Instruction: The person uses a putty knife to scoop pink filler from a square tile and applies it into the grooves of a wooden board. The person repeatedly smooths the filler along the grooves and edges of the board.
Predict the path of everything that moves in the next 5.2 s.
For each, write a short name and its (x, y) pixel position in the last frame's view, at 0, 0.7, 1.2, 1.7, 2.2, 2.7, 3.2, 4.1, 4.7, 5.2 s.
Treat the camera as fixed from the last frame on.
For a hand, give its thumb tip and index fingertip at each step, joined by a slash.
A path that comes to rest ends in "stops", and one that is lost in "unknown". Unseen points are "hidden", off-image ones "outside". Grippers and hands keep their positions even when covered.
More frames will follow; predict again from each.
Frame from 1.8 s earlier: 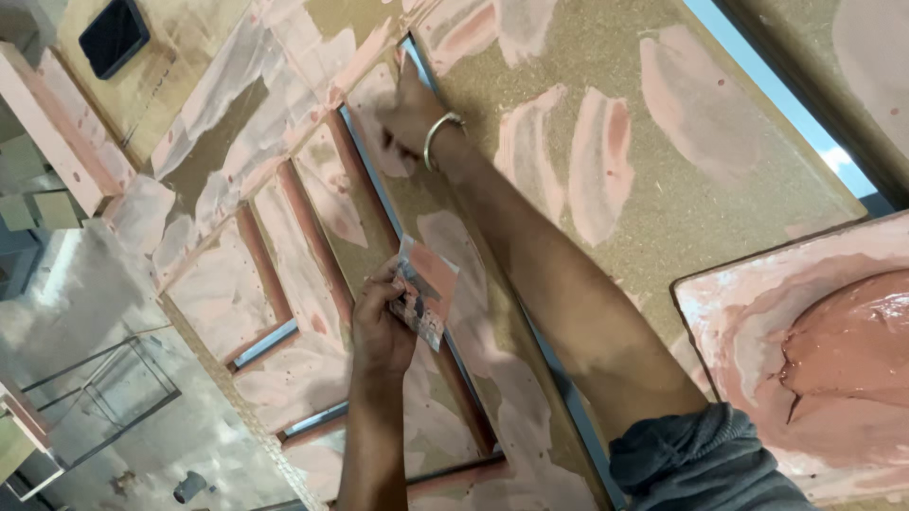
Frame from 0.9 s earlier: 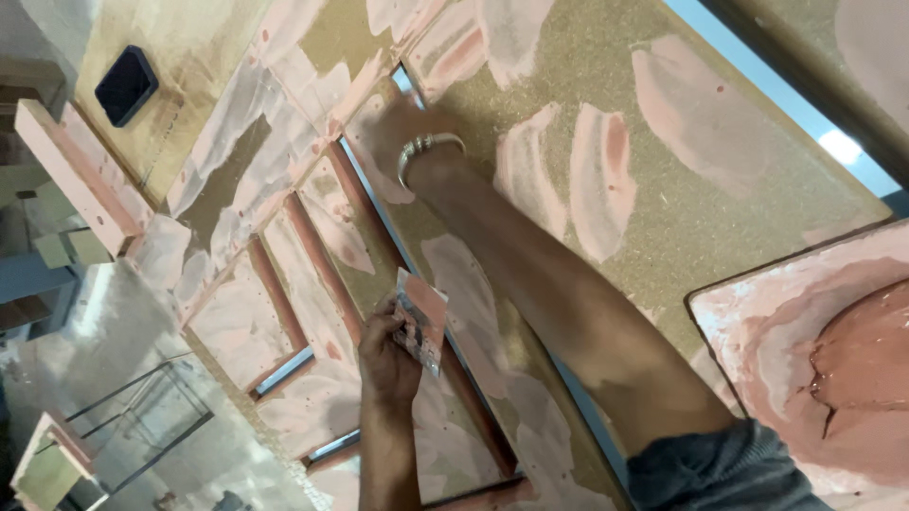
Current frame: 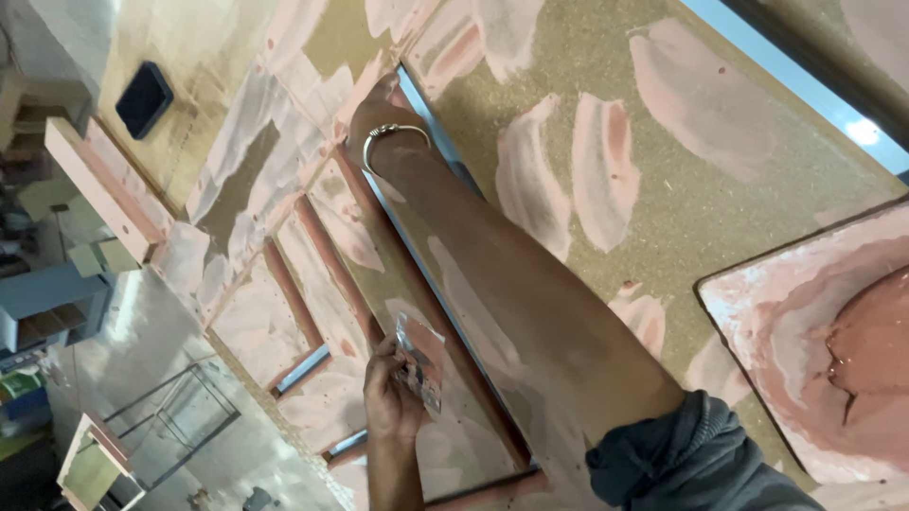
metal putty knife blade: (420, 362) (547, 457) (534, 423) (444, 404) (453, 395) (456, 427) outside (500, 476) (488, 463) (494, 479)
left hand: (395, 358)/(408, 331) (515, 423)/(533, 399) (508, 404)/(522, 388) (416, 401)/(429, 380) (427, 391)/(440, 374) (431, 431)/(446, 405) (557, 508)/(578, 476) (469, 475)/(474, 468) (463, 462)/(472, 456) (471, 483)/(480, 465)
right hand: (361, 137)/(389, 93) (620, 504)/(535, 446) (642, 483)/(567, 464) (435, 206)/(438, 162) (440, 199)/(456, 162) (495, 312)/(512, 262) outside (551, 390)/(540, 331) (528, 349)/(535, 297) (552, 412)/(572, 351)

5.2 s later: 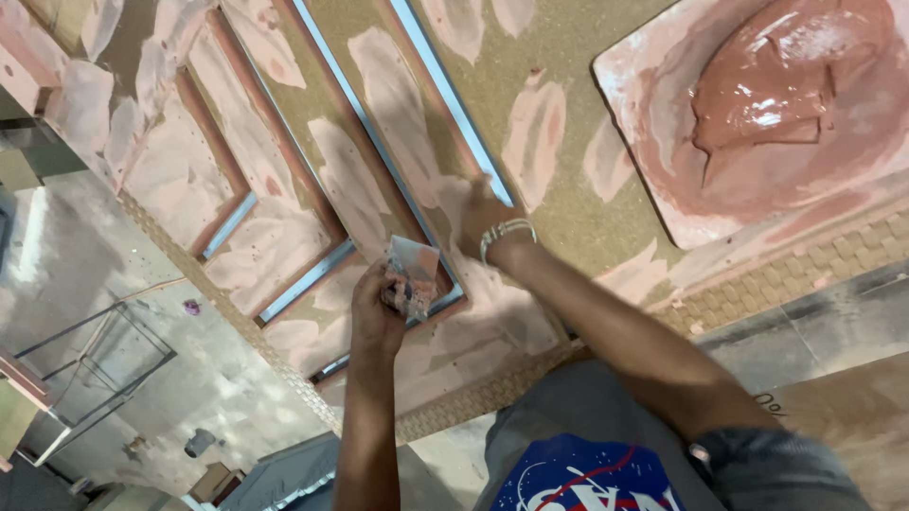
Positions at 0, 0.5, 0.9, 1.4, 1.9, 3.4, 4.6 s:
metal putty knife blade: (412, 275) (541, 358) (581, 388) (539, 396) (450, 315) (644, 316) (735, 230)
left hand: (390, 279)/(399, 264) (518, 333)/(541, 310) (557, 363)/(583, 341) (518, 372)/(544, 358) (425, 312)/(441, 296) (605, 312)/(612, 287) (665, 320)/(679, 307)
right hand: (471, 231)/(491, 177) (608, 398)/(541, 322) (674, 402)/(617, 354) (625, 439)/(583, 406) (520, 290)/(521, 239) (682, 410)/(699, 352) (745, 247)/(721, 248)

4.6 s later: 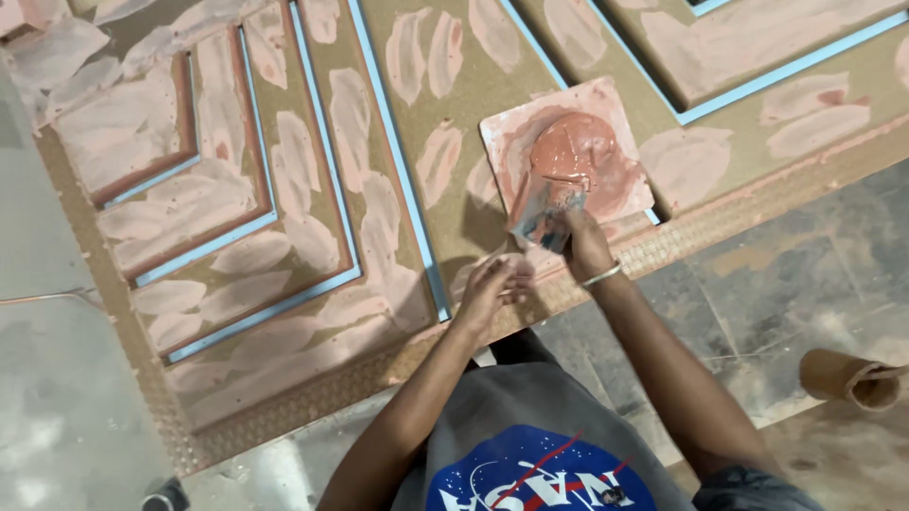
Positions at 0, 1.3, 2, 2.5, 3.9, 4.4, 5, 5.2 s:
metal putty knife blade: (548, 213) (370, 285) (362, 282) (362, 301) (495, 339) (490, 301) (391, 121) (405, 98)
left hand: (506, 266)/(517, 264) (350, 269)/(370, 260) (345, 264)/(366, 255) (349, 280)/(368, 274) (466, 311)/(490, 296) (464, 267)/(483, 259) (371, 127)/(377, 117) (386, 102)/(393, 93)
right hand: (553, 224)/(541, 226) (415, 263)/(417, 243) (393, 250)/(421, 230) (402, 353)/(445, 319) (550, 363)/(510, 293) (530, 277)/(471, 265) (404, 29)/(386, 24) outside

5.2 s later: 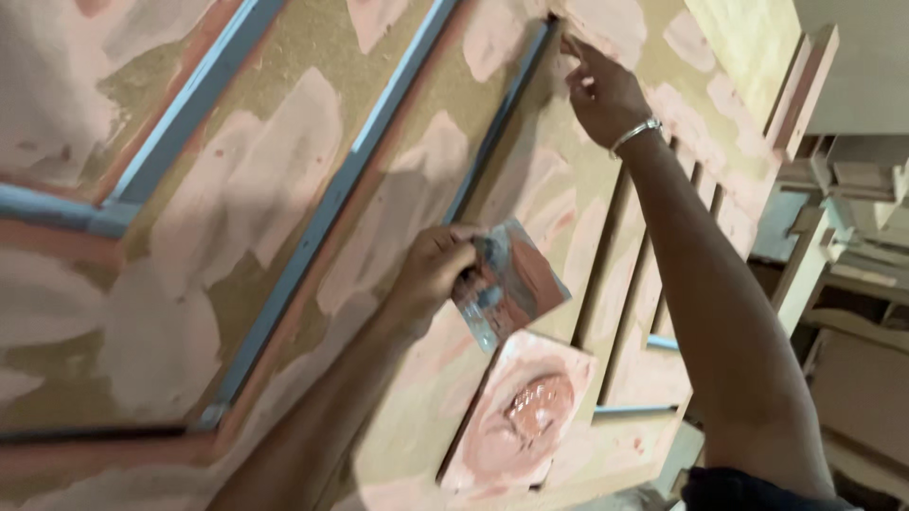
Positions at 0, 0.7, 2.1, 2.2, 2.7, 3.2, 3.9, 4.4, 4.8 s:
metal putty knife blade: (508, 282) (521, 255) (458, 289) (456, 290) (451, 331) (426, 290) (410, 341) (337, 358) (321, 396)
left hand: (476, 248)/(495, 252) (484, 227)/(508, 224) (422, 260)/(444, 264) (418, 260)/(437, 265) (434, 288)/(462, 283) (387, 264)/(413, 273) (370, 304)/(395, 306) (284, 326)/(314, 314) (270, 367)/(303, 366)
right hand: (579, 81)/(570, 29) (578, 78)/(557, 34) (574, 88)/(552, 26) (566, 94)/(547, 35) (525, 309)/(478, 261) (537, 264)/(507, 222) (542, 164)/(522, 101) (479, 321)/(429, 270) (492, 302)/(460, 263)

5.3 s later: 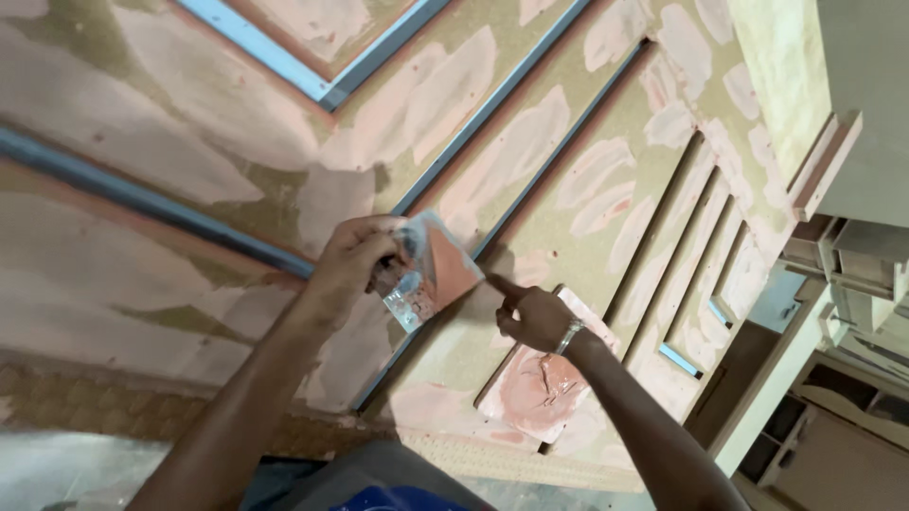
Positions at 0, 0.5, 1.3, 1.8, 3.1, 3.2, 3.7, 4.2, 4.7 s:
metal putty knife blade: (428, 270) (481, 340) (406, 328) (364, 327) (340, 345) (335, 343) (330, 346) (442, 501) outside
left hand: (402, 237)/(409, 252) (475, 299)/(490, 305) (376, 302)/(384, 316) (328, 289)/(343, 296) (293, 327)/(319, 319) (286, 325)/(312, 317) (275, 326)/(299, 324) (438, 469)/(466, 457) outside
right hand: (500, 313)/(486, 269) (522, 398)/(501, 343) (531, 269)/(516, 230) (444, 390)/(437, 348) (411, 414)/(402, 382) (394, 440)/(374, 386) (397, 437)/(381, 380) outside/(504, 495) outside

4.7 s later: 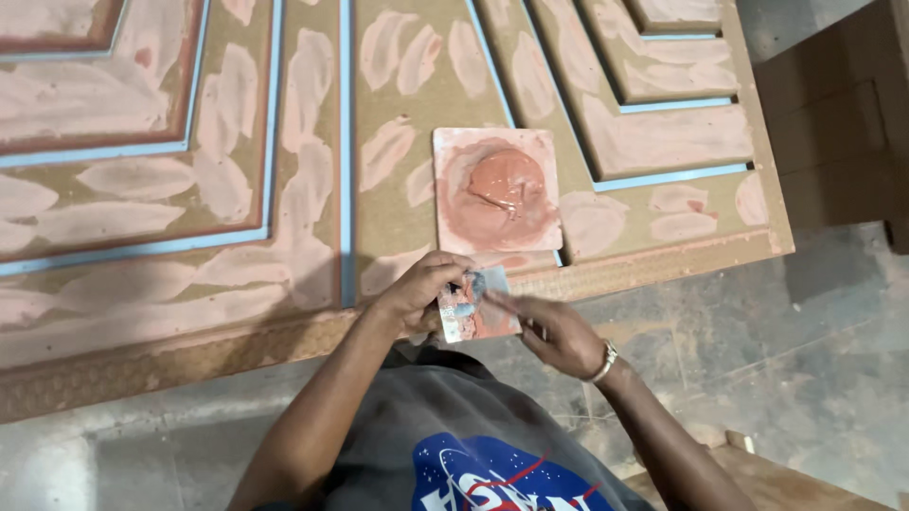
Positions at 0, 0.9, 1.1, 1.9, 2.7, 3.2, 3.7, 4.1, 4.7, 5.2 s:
metal putty knife blade: (477, 304) (518, 211) (503, 214) (511, 215) (493, 238) (560, 209) (510, 204) (517, 190) (685, 189) (636, 156)
square tile with pink filler: (497, 190) (497, 190) (498, 190) (496, 192) (496, 195) (491, 199) (434, 197) (407, 199) stops
left hand: (462, 277)/(477, 272) (484, 249)/(485, 243) (456, 236)/(451, 225) (452, 222)/(436, 210) (450, 216)/(441, 213) (448, 218)/(435, 214) (371, 201)/(369, 215) (453, 217)/(450, 224) (653, 201)/(651, 192) (615, 150)/(636, 124)
right hand: (523, 334)/(489, 291) (531, 225)/(523, 203) (508, 230)/(500, 212) (516, 231)/(509, 212) (504, 251)/(493, 228) (568, 215)/(562, 219) (522, 202)/(514, 208) (536, 186)/(519, 170) (783, 132)/(752, 124) (727, 109)/(686, 100)

